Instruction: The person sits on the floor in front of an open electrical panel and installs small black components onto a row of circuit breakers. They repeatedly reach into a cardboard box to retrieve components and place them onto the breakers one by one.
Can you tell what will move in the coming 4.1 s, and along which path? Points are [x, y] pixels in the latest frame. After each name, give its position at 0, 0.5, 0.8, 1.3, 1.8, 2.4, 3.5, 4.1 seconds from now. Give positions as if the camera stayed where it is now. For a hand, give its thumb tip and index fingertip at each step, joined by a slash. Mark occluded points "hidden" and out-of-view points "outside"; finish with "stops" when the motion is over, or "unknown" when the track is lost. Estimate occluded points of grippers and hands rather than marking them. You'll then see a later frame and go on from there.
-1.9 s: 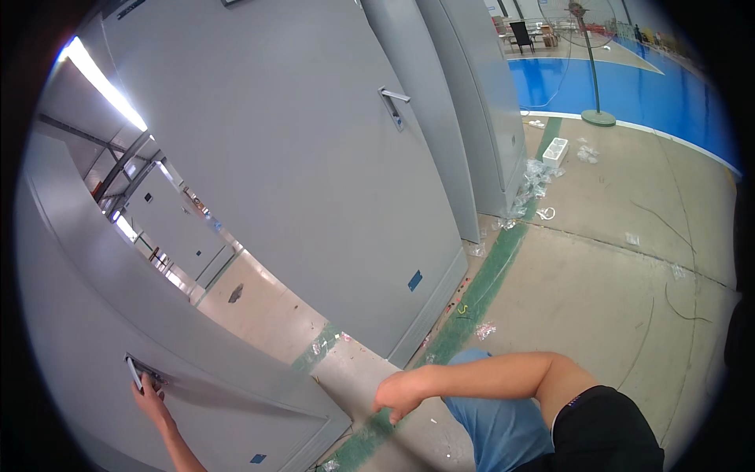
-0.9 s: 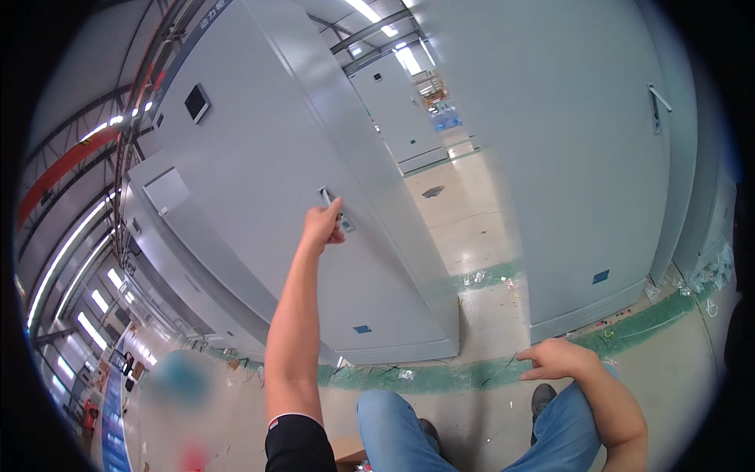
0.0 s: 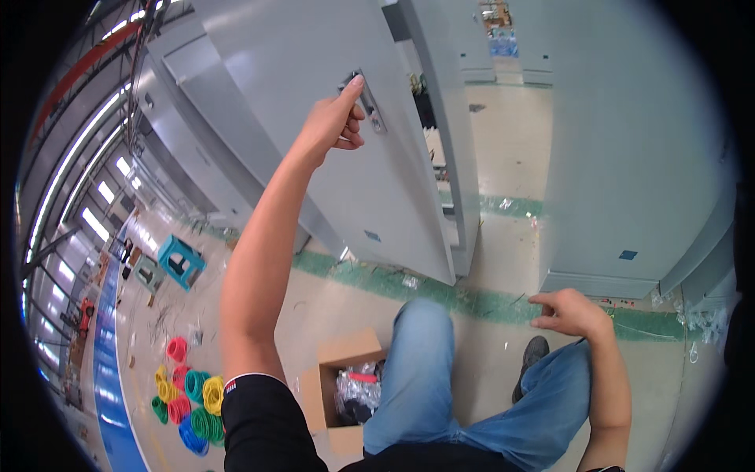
gray cabinet door: [330, 112] [319, 170] [253, 186] [208, 185] [207, 181] [219, 172] [212, 134] [212, 134]
open cardboard box of parts: [350, 392] [352, 393] [356, 394] [350, 395] [357, 381] [363, 316] [355, 293] [312, 292]
left hand: [358, 86]/[354, 119] [336, 405]/[318, 401] [336, 415]/[322, 414] [329, 427]/[318, 429] [337, 409]/[339, 410] [321, 328]/[321, 330] [342, 330]/[333, 326] [314, 321]/[304, 317]
right hand: [535, 325]/[534, 302] [538, 327]/[536, 307] [525, 325]/[523, 303] [528, 327]/[526, 305] [525, 328]/[524, 306] [520, 316]/[519, 297] [477, 287]/[484, 273] [440, 276]/[445, 261]

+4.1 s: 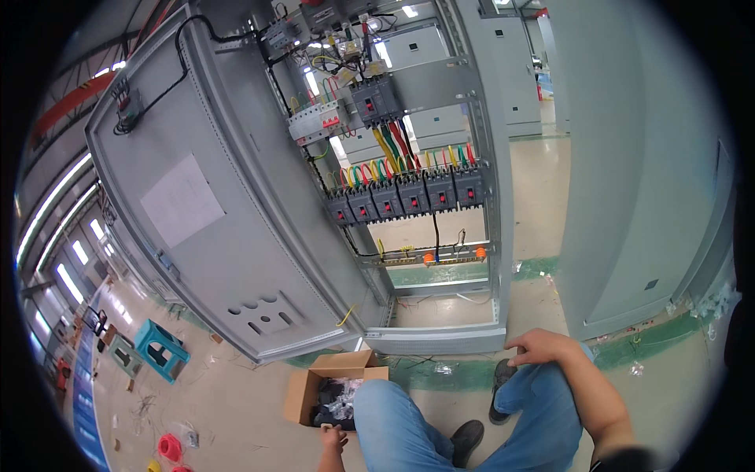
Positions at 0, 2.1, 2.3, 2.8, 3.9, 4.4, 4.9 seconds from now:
open cardboard box of parts: [336, 398] [323, 369] stops
stack of black insulating plates: hidden [326, 384] hidden hidden [409, 300] [432, 290] [421, 274]
left hand: [341, 426]/[326, 422] [325, 387]/[318, 383] [326, 387]/[323, 382] [317, 387]/[313, 385] [397, 306]/[405, 296] [415, 274]/[441, 276] [421, 267]/[428, 259]
right hand: [512, 365]/[508, 347] [480, 335]/[480, 323] [479, 338]/[483, 326] [477, 341]/[481, 329] [403, 308]/[404, 276] [424, 296]/[431, 261] [438, 266]/[447, 258]

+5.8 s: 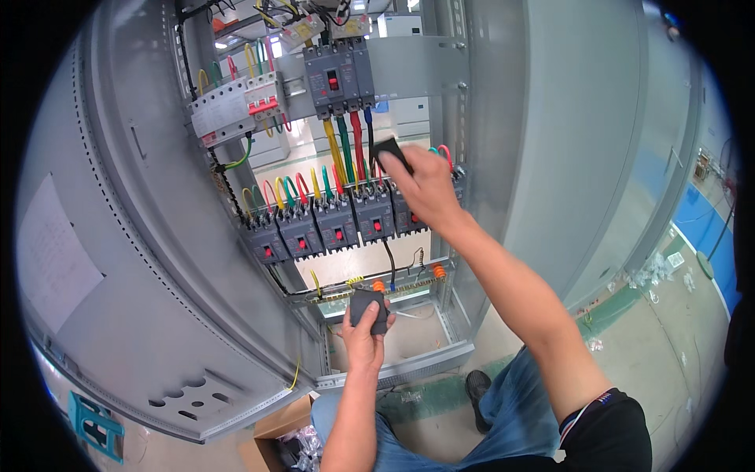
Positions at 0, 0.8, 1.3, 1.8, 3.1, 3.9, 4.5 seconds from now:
single black insulating plate: [393, 157] [367, 120] [367, 123] [367, 123] [354, 129] [362, 125] [356, 114]
right hand: [387, 158]/[396, 165] [359, 121]/[379, 128] [353, 42]/[393, 10] [330, 54]/[367, 14] [369, 116]/[394, 102] [366, 119]/[382, 126] [367, 114]/[383, 121]

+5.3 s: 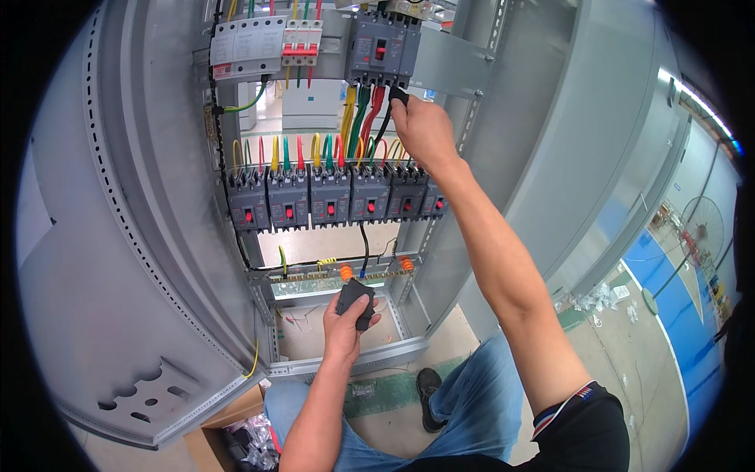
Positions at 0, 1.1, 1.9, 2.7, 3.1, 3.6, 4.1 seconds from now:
right hand: [396, 101]/[404, 113] [392, 106]/[397, 121] [395, 106]/[402, 109] [380, 95]/[397, 110] [418, 51]/[462, 34] [417, 35]/[468, 19] [396, 86]/[411, 65]

